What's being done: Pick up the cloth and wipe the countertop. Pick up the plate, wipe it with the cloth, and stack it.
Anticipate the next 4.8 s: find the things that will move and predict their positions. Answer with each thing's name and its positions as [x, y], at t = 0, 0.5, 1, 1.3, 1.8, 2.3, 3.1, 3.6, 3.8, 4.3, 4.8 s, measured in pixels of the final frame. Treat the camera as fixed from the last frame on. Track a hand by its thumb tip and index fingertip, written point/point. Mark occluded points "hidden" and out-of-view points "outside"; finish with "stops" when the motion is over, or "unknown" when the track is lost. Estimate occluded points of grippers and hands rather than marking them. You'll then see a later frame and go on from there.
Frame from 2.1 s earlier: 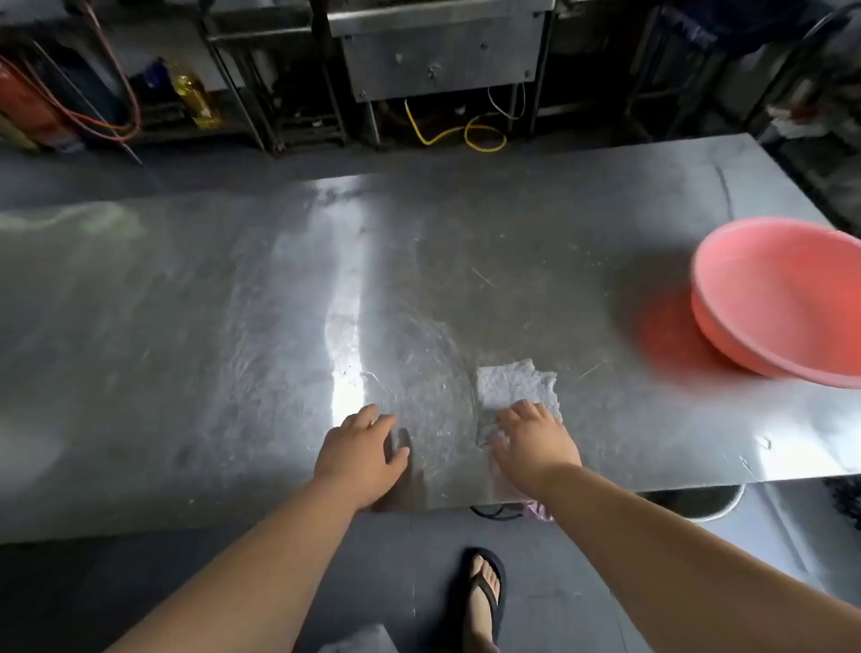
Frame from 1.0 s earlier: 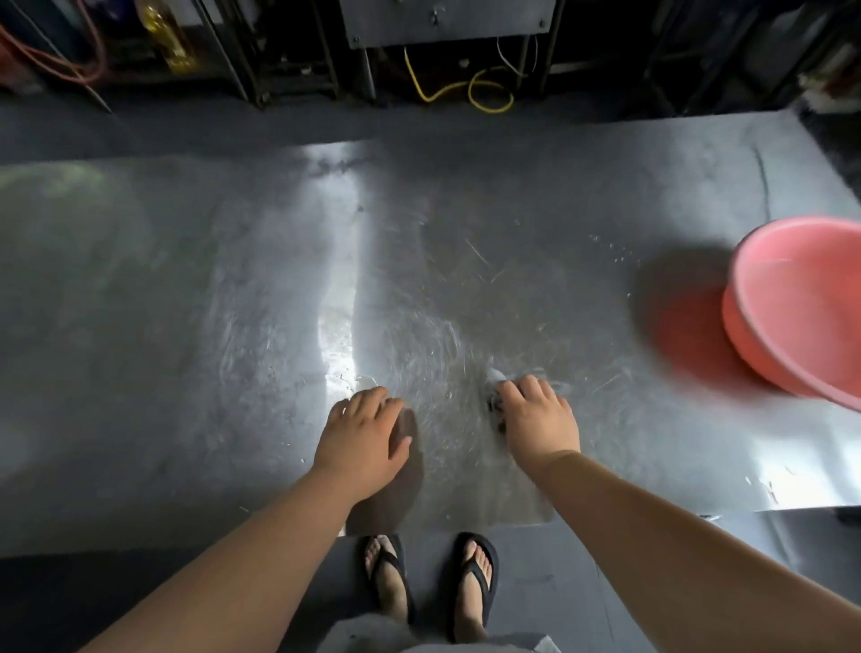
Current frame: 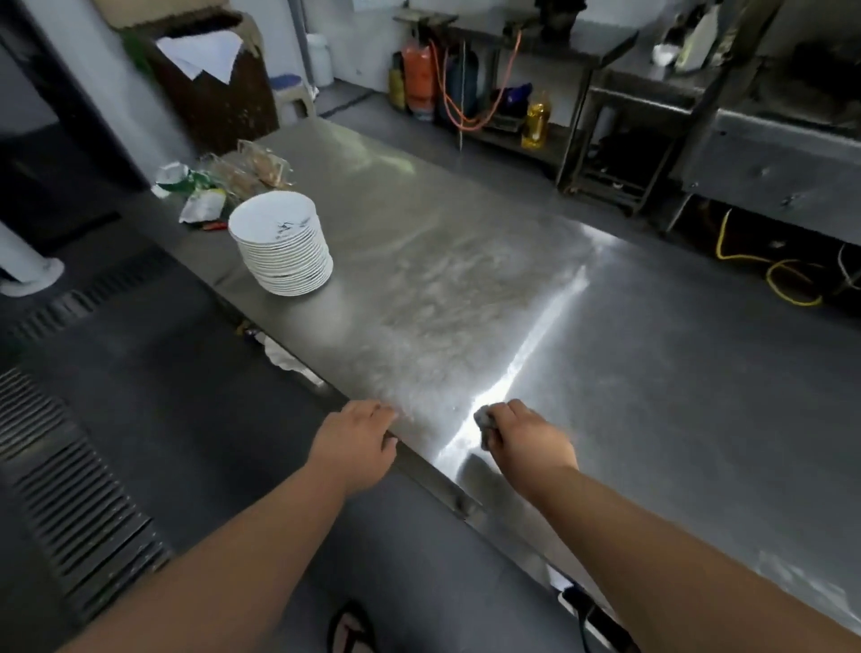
gray cloth: [486, 424] [297, 382] [277, 317] [292, 270] [317, 255] [319, 247] [311, 235] [330, 251] [365, 274] [441, 354] [399, 355]
white plate with black calligraphy: [272, 217] [272, 217] [272, 217] [272, 217] [272, 217] [272, 217] [270, 218] [273, 202] [299, 217] [387, 347] [388, 355]
left hand: [394, 435]/[393, 411] [209, 403]/[213, 378] [194, 345]/[198, 327] [211, 298]/[216, 284] [221, 256]/[228, 247] [230, 220]/[242, 217] [251, 201]/[234, 206] [259, 177]/[249, 185] [280, 191]/[270, 198] [361, 312]/[367, 314] [370, 341]/[371, 338]
right hand: [490, 423]/[483, 421] [302, 381]/[306, 387] [282, 315]/[288, 319] [297, 273]/[300, 279] [323, 255]/[322, 260] [321, 246]/[324, 249] [313, 234]/[318, 234] [334, 253]/[335, 251] [368, 277]/[369, 274] [443, 356]/[446, 352] [398, 364]/[406, 364]

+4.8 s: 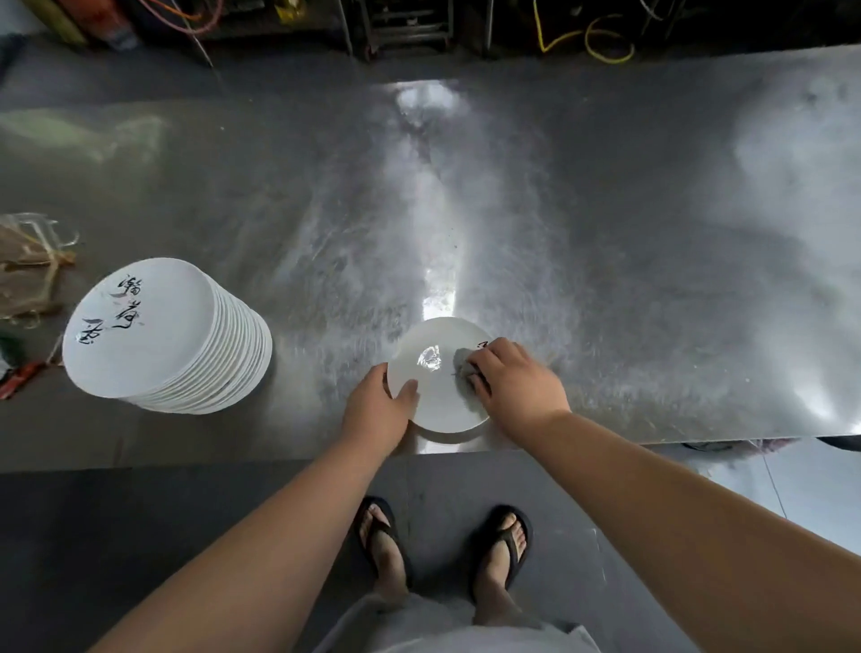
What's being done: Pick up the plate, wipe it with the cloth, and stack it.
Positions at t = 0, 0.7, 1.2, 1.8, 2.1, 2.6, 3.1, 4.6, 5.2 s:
gray cloth: [470, 369] [452, 355] [452, 378] [492, 364] [435, 344] [448, 338] [456, 322] [473, 370] [482, 366]
white plate with black calligraphy: [443, 376] [443, 372] [447, 376] [449, 378] [448, 376] [444, 375] [433, 361] [439, 357] [438, 352]
left hand: [413, 378]/[402, 371] [419, 411]/[389, 363] [417, 414]/[392, 364] [416, 415]/[393, 362] [417, 411]/[393, 361] [416, 410]/[389, 361] [407, 378]/[395, 334] [426, 393]/[405, 335] [432, 389]/[404, 335]
right hand: [474, 380]/[477, 371] [410, 400]/[413, 350] [422, 443]/[419, 385] [457, 413]/[469, 357] [406, 393]/[406, 339] [412, 382]/[423, 328] [428, 378]/[427, 320] [432, 430]/[452, 371] [438, 416]/[464, 361]

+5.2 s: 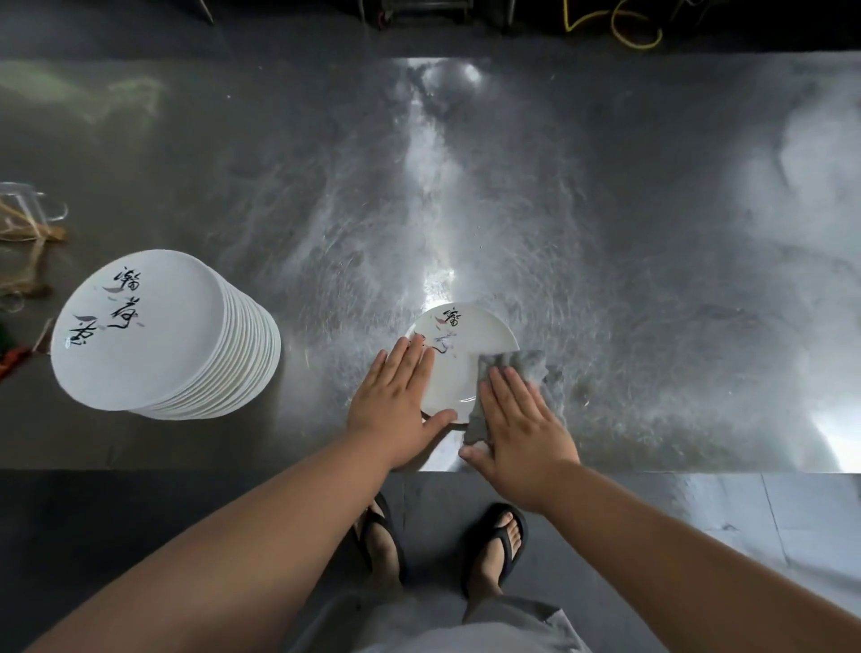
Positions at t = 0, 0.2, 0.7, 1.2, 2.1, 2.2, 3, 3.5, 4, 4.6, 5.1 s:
gray cloth: [511, 385] [511, 335] [517, 385] [534, 414] [537, 400] [539, 397] [545, 350] [472, 329] [499, 282] [505, 279] [522, 283]
white plate with black calligraphy: [460, 364] [472, 360] [476, 367] [475, 363] [473, 360] [472, 359] [459, 367] [469, 334] [474, 332] [498, 340] [478, 317]
left hand: [453, 404]/[425, 343] [466, 427]/[443, 365] [450, 410]/[452, 372] [456, 410]/[452, 373] [410, 337]/[423, 361] [403, 329]/[423, 364] [410, 369]/[415, 342] [416, 340]/[432, 310] [424, 329]/[439, 298] [440, 335]/[461, 303] [411, 320]/[428, 282]
right hand: [463, 439]/[489, 376] [464, 369]/[487, 315] [469, 436]/[496, 378] [477, 476]/[508, 404] [540, 346]/[534, 365] [545, 350]/[538, 365] [537, 346]/[541, 327] [424, 400]/[456, 304] [459, 346]/[499, 255] [518, 260]/[502, 221] [529, 285]/[551, 207]

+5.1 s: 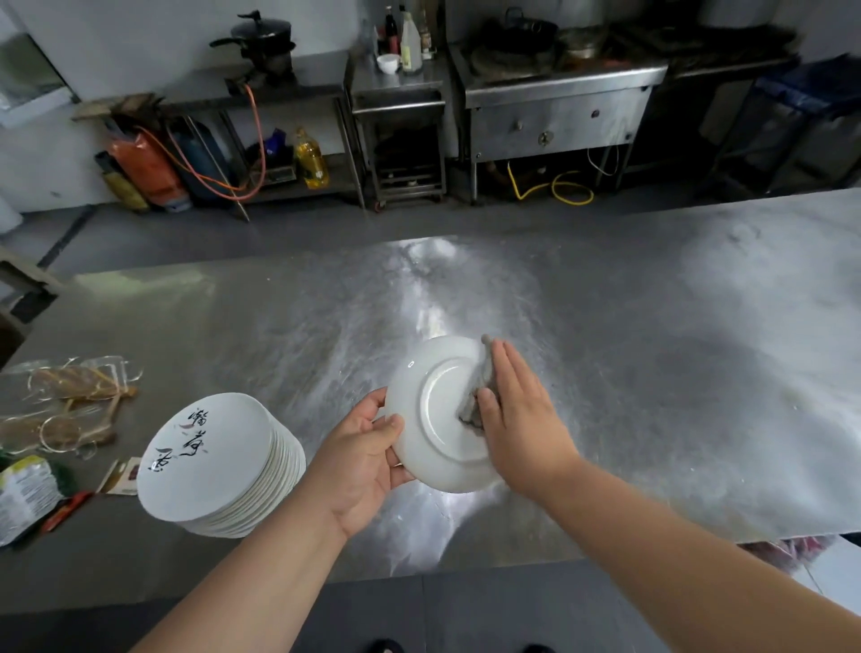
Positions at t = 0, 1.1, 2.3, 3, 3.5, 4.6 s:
gray cloth: [479, 388] [505, 362] [495, 366] [485, 367] [613, 534] [688, 431]
white plate with black calligraphy: [452, 413] [462, 397] [438, 360] [444, 362] [499, 462] [623, 434]
left hand: [407, 420]/[416, 393] [418, 383]/[438, 375] [402, 366]/[428, 357] [415, 369]/[447, 368] [462, 428]/[479, 435] [575, 438]/[570, 420]
right hand: [482, 388]/[490, 338] [513, 363]/[491, 324] [443, 407]/[494, 345] [457, 419]/[463, 362] [564, 451]/[582, 490] [676, 431]/[682, 425]

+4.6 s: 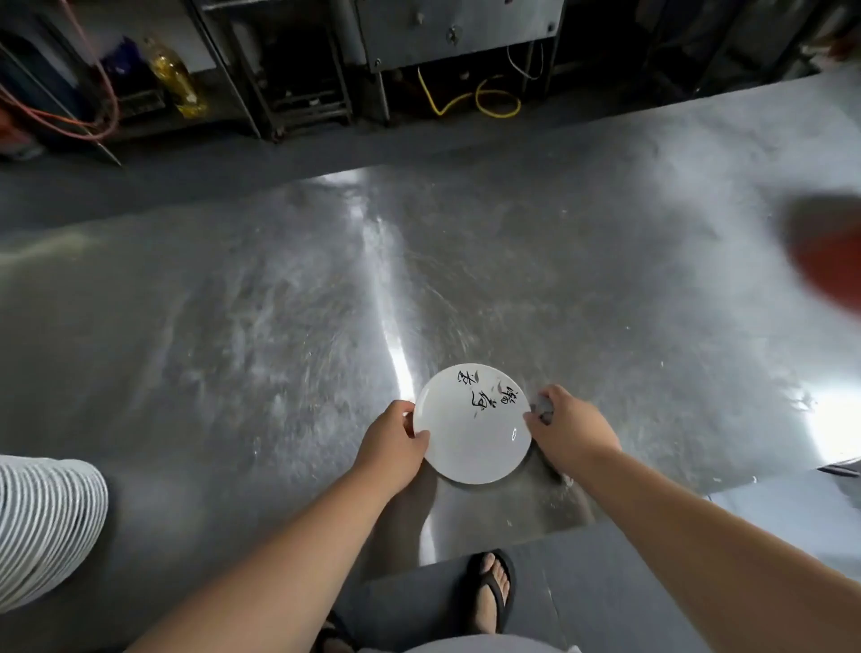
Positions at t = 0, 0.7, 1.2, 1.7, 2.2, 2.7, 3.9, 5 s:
gray cloth: [543, 411] [101, 483] [4, 529] [32, 533] [317, 507] [286, 456] [298, 450] [267, 440]
white plate with black calligraphy: outside outside outside outside [244, 496] [279, 491] [282, 480] [286, 481]
left hand: [421, 433]/[418, 411] outside outside outside [179, 518]/[173, 523] [230, 508]/[228, 499] [228, 503]/[230, 490] [228, 497]/[235, 487]
right hand: [529, 413]/[540, 403] [67, 485]/[86, 484] outside [13, 496]/[25, 506] [303, 484]/[306, 487] [251, 509]/[264, 454] [255, 515]/[278, 445] [248, 505]/[247, 443]

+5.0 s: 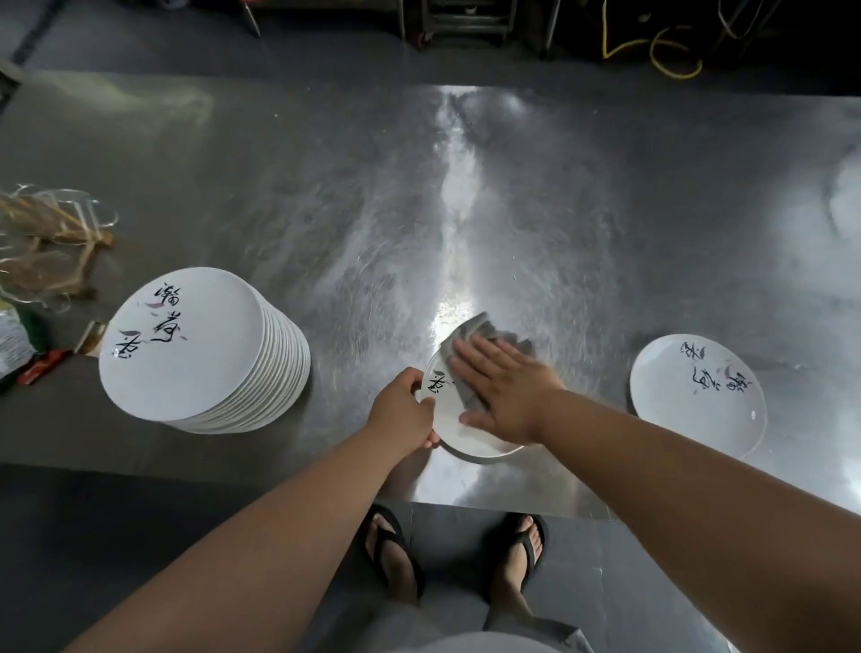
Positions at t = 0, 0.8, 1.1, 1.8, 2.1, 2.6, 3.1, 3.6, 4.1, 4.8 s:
gray cloth: [482, 353] [520, 377] [493, 353] [525, 358] [535, 395] [542, 393] [548, 394] [529, 350] [534, 349] [566, 436]
white plate with black calligraphy: [480, 397] [481, 407] [473, 394] [481, 389] [482, 417] [479, 396] [480, 388] [480, 388] [483, 386] [492, 394]
left hand: [425, 395]/[432, 387] [437, 436]/[437, 433] [424, 373]/[418, 376] [430, 388]/[424, 393] [440, 429]/[425, 411] [427, 382]/[423, 384] [427, 389]/[420, 394] [424, 377]/[421, 382] [426, 385]/[427, 384] [428, 380]/[441, 379]
right hand: [458, 410]/[455, 349] [493, 436]/[500, 370] [466, 420]/[457, 351] [476, 410]/[501, 346] [496, 452]/[512, 380] [492, 448]/[514, 385] [493, 440]/[517, 377] [489, 410]/[498, 346] [486, 387]/[507, 337] [554, 363]/[547, 411]

